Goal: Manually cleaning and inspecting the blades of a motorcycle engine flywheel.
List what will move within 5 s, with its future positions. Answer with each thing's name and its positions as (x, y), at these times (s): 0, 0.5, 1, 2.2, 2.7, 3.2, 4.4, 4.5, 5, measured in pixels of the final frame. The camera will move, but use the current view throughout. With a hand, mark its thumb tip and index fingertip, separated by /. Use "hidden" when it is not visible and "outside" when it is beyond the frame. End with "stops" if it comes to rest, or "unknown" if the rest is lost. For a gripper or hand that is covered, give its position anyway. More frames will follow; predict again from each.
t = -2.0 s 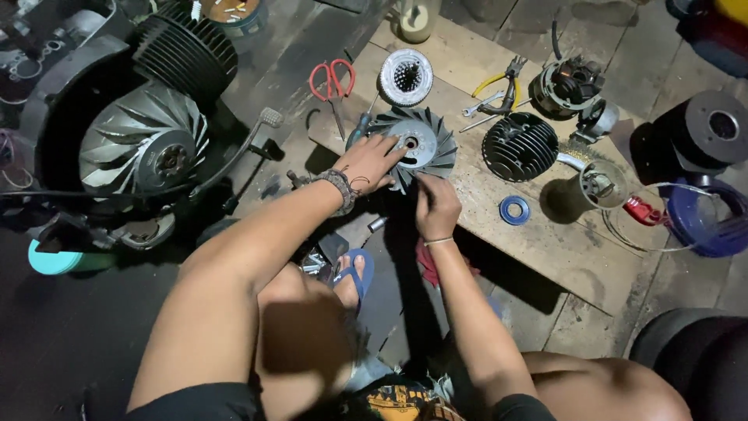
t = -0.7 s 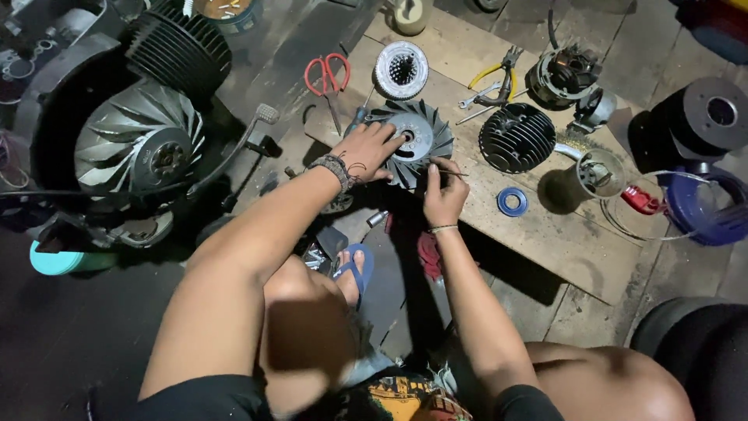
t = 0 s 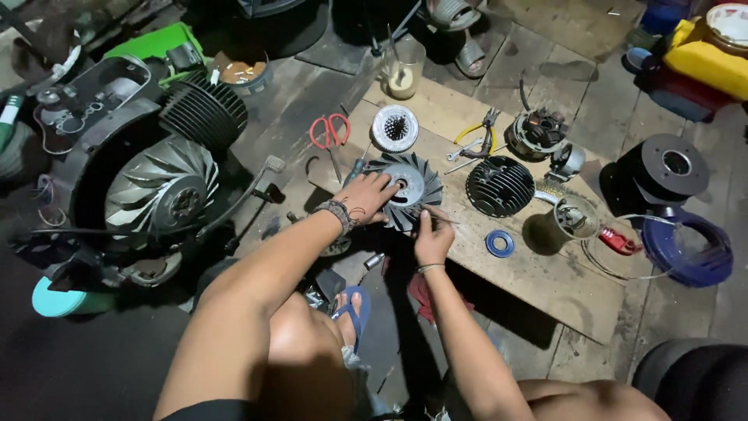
thin metal scraping tool: (438, 216) (440, 210) (410, 215) hidden hidden (438, 214) hidden hidden (446, 220)
right hand: (425, 213)/(422, 206) (429, 207)/(425, 203) (410, 222)/(403, 209) (409, 223)/(401, 207) (405, 194)/(412, 197) (430, 209)/(429, 204) (430, 209)/(429, 208) (430, 208)/(429, 208) (436, 208)/(435, 204)

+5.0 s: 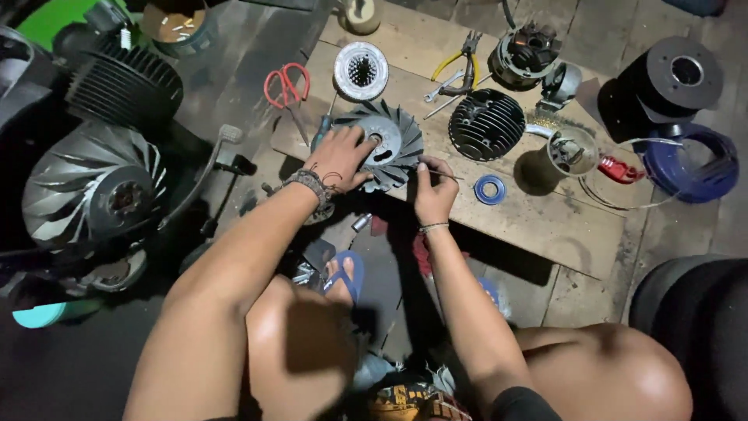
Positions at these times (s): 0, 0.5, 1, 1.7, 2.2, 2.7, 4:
thin metal scraping tool: (438, 173) (408, 169) (435, 173) (397, 175) (420, 176) (441, 177) (430, 168)
left hand: (373, 173)/(373, 138) (371, 171)/(374, 136) (371, 170)/(376, 134) (360, 164)/(374, 135) (357, 165)/(368, 135) (362, 170)/(371, 139) (364, 170)/(372, 139)
right hand: (426, 160)/(424, 155) (407, 165)/(397, 157) (421, 166)/(420, 153) (398, 176)/(384, 165) (403, 138)/(401, 132) (421, 170)/(420, 163) (413, 164)/(409, 159)

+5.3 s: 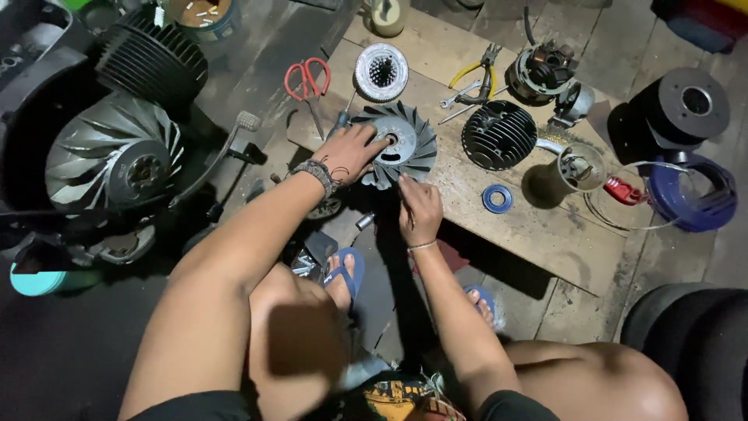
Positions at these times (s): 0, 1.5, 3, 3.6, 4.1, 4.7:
grey finned flywheel: (392, 144) (380, 160) (407, 168) (400, 165) (402, 168) (392, 139)
thin metal scraping tool: (408, 208) hidden (461, 131) hidden hidden (438, 137)
left hand: (371, 165)/(387, 139) (369, 188)/(398, 158) (392, 200)/(428, 160) (409, 201)/(440, 189) (345, 198)/(351, 153) (431, 160)/(421, 161)
right hand: (403, 191)/(397, 176) (448, 166)/(459, 156) (460, 144)/(468, 142) (485, 147)/(489, 142) (445, 140)/(445, 145) (442, 130)/(429, 123)

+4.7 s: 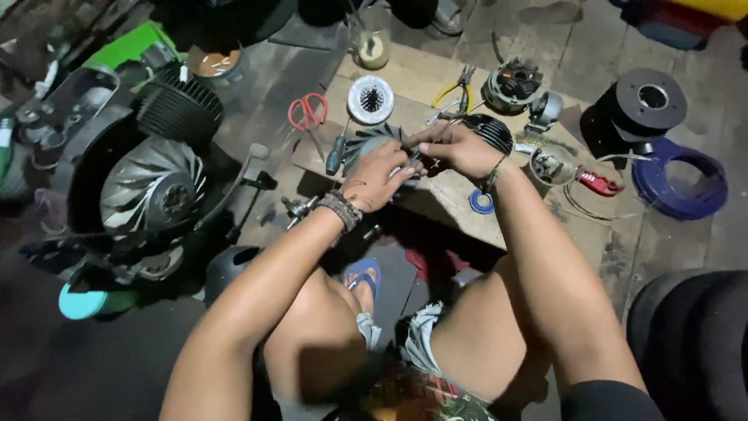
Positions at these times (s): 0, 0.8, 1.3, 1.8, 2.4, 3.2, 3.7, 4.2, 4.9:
grey finned flywheel: (381, 157) (387, 168) stops
thin metal scraping tool: (418, 150) (446, 150) (439, 161) (434, 169) (430, 178) (416, 180) (430, 174) (439, 172) (430, 173)
left hand: (413, 170)/(406, 172) (381, 200)/(384, 158) (387, 194)/(383, 160) (386, 191)/(382, 158) stops
right hand: (420, 144)/(410, 139) (437, 156)/(433, 149) (426, 167)/(421, 154) (422, 174)/(415, 167) (422, 179)/(416, 174) (416, 183)/(407, 177) (424, 175)/(418, 167) stops

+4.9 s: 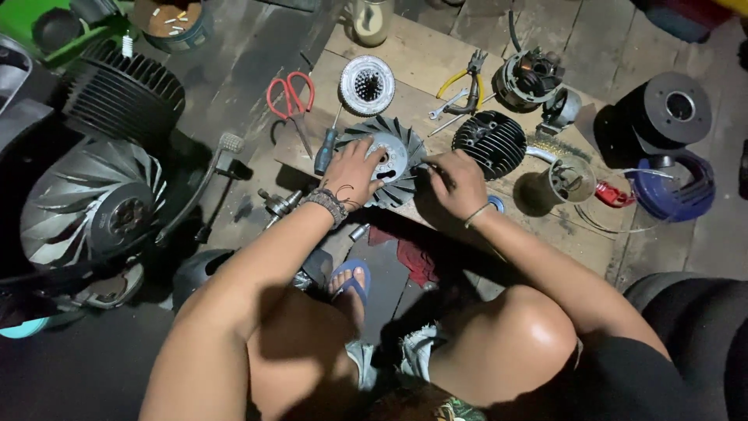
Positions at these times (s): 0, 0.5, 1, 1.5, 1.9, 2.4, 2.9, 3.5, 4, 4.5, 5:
thin metal scraping tool: (437, 171) (445, 155) (444, 160) (422, 176) (448, 178) (440, 176) (428, 182) (429, 203) (432, 197) (430, 198) (435, 173)
left hand: (380, 182)/(381, 149) (370, 184)/(386, 162) (385, 189)/(388, 153) (389, 186)/(391, 149) (377, 187)/(393, 158) (390, 187)/(392, 155) (386, 189)/(390, 156) (379, 192)/(392, 160) stops
right hand: (429, 172)/(427, 162) (434, 158)/(427, 142) (425, 164)/(419, 152) (426, 184)/(411, 177) (434, 177)/(426, 168) (425, 178)/(416, 170) (432, 193)/(420, 183) (419, 198)/(408, 191) (419, 194)/(409, 188) (420, 194)/(411, 188) (423, 176)/(417, 173)

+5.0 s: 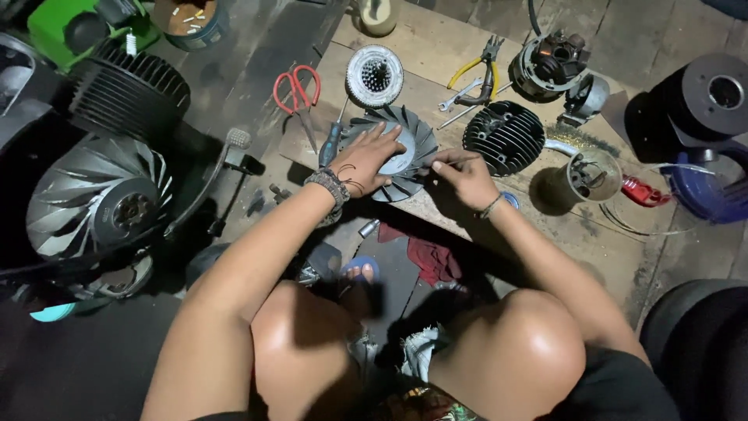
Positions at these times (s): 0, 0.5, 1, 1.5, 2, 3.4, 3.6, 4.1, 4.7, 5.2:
thin metal scraping tool: (444, 164) (452, 166) (421, 176) (446, 172) (442, 161) (436, 165) (454, 156) (441, 163) (449, 174) (449, 182)
left hand: (389, 183)/(402, 151) (388, 182)/(400, 149) (388, 181)/(401, 147) (389, 181)/(401, 148) (389, 182)/(402, 149) (389, 181)/(401, 149) (412, 177)/(404, 138) (410, 179)/(409, 135) (403, 172)/(407, 144) (398, 172)/(410, 149)
right hand: (431, 166)/(425, 163) (434, 168)/(429, 160) (422, 185)/(412, 178) (437, 172)/(431, 164) (435, 162)/(429, 157) (431, 171)/(426, 164) (448, 154)/(440, 145) (437, 160)/(434, 153) (438, 171)/(436, 168) (439, 178)/(428, 172)

